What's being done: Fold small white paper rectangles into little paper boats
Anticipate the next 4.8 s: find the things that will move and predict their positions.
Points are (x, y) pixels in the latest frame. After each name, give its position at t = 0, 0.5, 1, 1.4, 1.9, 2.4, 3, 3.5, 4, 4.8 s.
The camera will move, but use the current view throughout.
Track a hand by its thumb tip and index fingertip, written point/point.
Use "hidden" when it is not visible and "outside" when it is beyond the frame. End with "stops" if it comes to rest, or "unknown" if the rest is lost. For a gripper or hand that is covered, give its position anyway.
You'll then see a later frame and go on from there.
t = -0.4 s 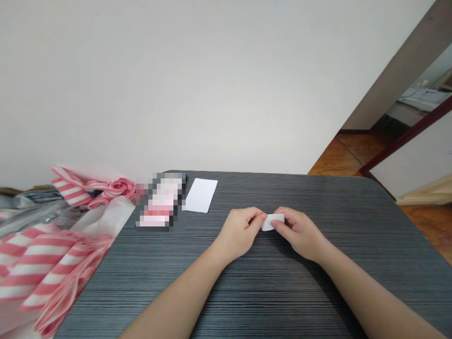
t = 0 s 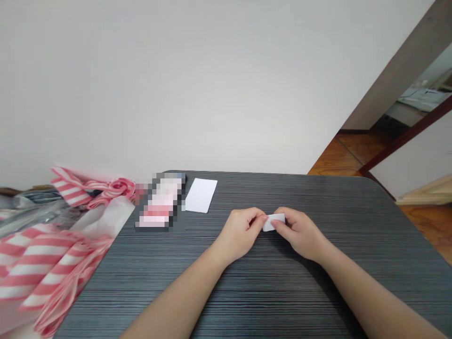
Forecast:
left hand: (266, 217)/(264, 230) (269, 220)/(268, 232) (268, 219)/(268, 228) (265, 218)/(263, 231) (264, 217)/(262, 233) (264, 216)/(263, 230) (264, 215)/(262, 230) (259, 212)/(269, 211) (265, 216)/(268, 222) (265, 216)/(266, 231)
right hand: (274, 222)/(275, 228) (274, 222)/(276, 230) (273, 223)/(276, 231) (273, 226)/(275, 234) (274, 226)/(280, 236) (274, 224)/(281, 234) (274, 225)/(276, 234) (277, 222)/(280, 231) (280, 213)/(275, 230) (275, 221)/(272, 223)

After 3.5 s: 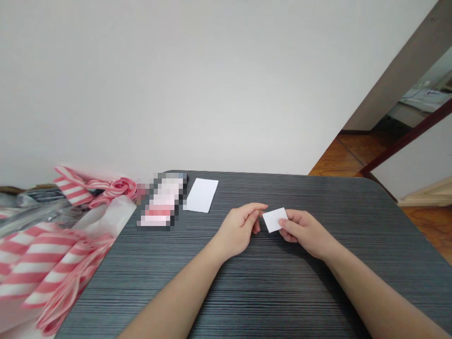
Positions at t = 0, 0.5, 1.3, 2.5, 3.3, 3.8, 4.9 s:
left hand: (260, 212)/(269, 211) (265, 216)/(268, 222) (265, 216)/(266, 231) (267, 216)/(269, 229) (267, 215)/(267, 229) (265, 218)/(268, 229) (268, 221)/(271, 231)
right hand: (277, 222)/(280, 231) (280, 213)/(275, 230) (275, 221)/(272, 223) (275, 224)/(262, 216) (278, 219)/(269, 219) (277, 218)/(271, 222) (275, 221)/(275, 229)

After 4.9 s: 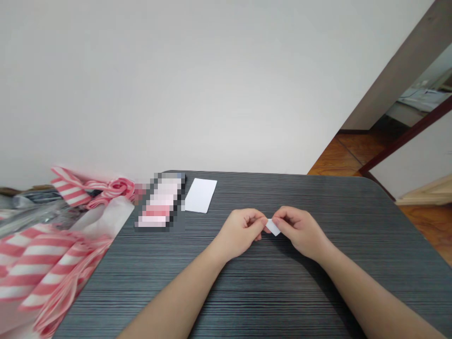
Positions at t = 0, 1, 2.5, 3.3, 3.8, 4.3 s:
folded white paper: (273, 226) (271, 224) (271, 223) (272, 214) (265, 215) (266, 217)
left hand: (267, 221)/(270, 231) (263, 215)/(264, 229) (264, 215)/(264, 227) (263, 211)/(260, 216) (266, 215)/(266, 225) (263, 216)/(264, 228)
right hand: (275, 221)/(274, 229) (276, 219)/(278, 228) (277, 218)/(278, 226) (279, 213)/(280, 222) (270, 228)/(266, 221) (277, 220)/(269, 215)

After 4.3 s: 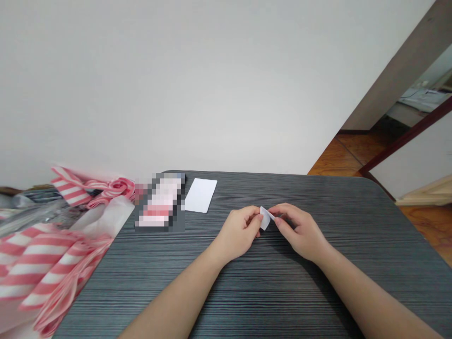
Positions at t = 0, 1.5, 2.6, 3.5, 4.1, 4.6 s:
folded white paper: (266, 218) (262, 217) (268, 231) (269, 224) stops
left hand: (263, 217)/(264, 228) (258, 210)/(263, 216) (265, 221)/(266, 232) stops
right hand: (277, 220)/(269, 215) (274, 224)/(270, 223) (271, 223)/(274, 229) (271, 222)/(275, 230) (272, 222)/(276, 232) (272, 220)/(279, 231)

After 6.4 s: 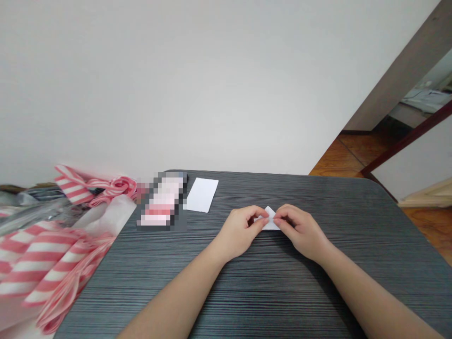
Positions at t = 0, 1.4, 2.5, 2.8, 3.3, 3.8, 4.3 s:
left hand: (268, 220)/(270, 222) (267, 225)/(267, 211) (266, 222)/(265, 210) (268, 223)/(267, 212) stops
right hand: (276, 220)/(275, 225) (273, 223)/(276, 230) (274, 226)/(279, 234) (275, 225)/(279, 234) (275, 226)/(278, 233) stops

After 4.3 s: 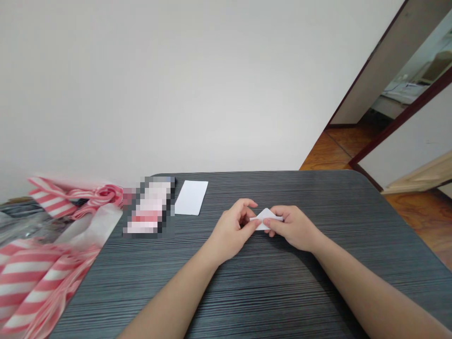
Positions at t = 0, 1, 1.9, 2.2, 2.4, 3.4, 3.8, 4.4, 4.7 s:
folded white paper: (266, 218) (260, 216) (259, 209) (261, 205) (259, 205) (256, 214) (256, 212) (257, 209) (259, 209)
left hand: (260, 221)/(258, 209) (249, 213)/(251, 207) (249, 212)/(249, 204) (251, 212)/(252, 212) (257, 217)/(260, 206) (249, 212)/(253, 210) (253, 213)/(254, 213) (260, 222)/(259, 212) (256, 215)/(259, 217)
right hand: (265, 223)/(265, 229) (266, 217)/(270, 227) (267, 212)/(267, 222) (269, 208)/(266, 216) (265, 219)/(255, 210) (264, 222)/(255, 213) (266, 221)/(257, 212) (269, 215)/(262, 215) (269, 214)/(266, 216)

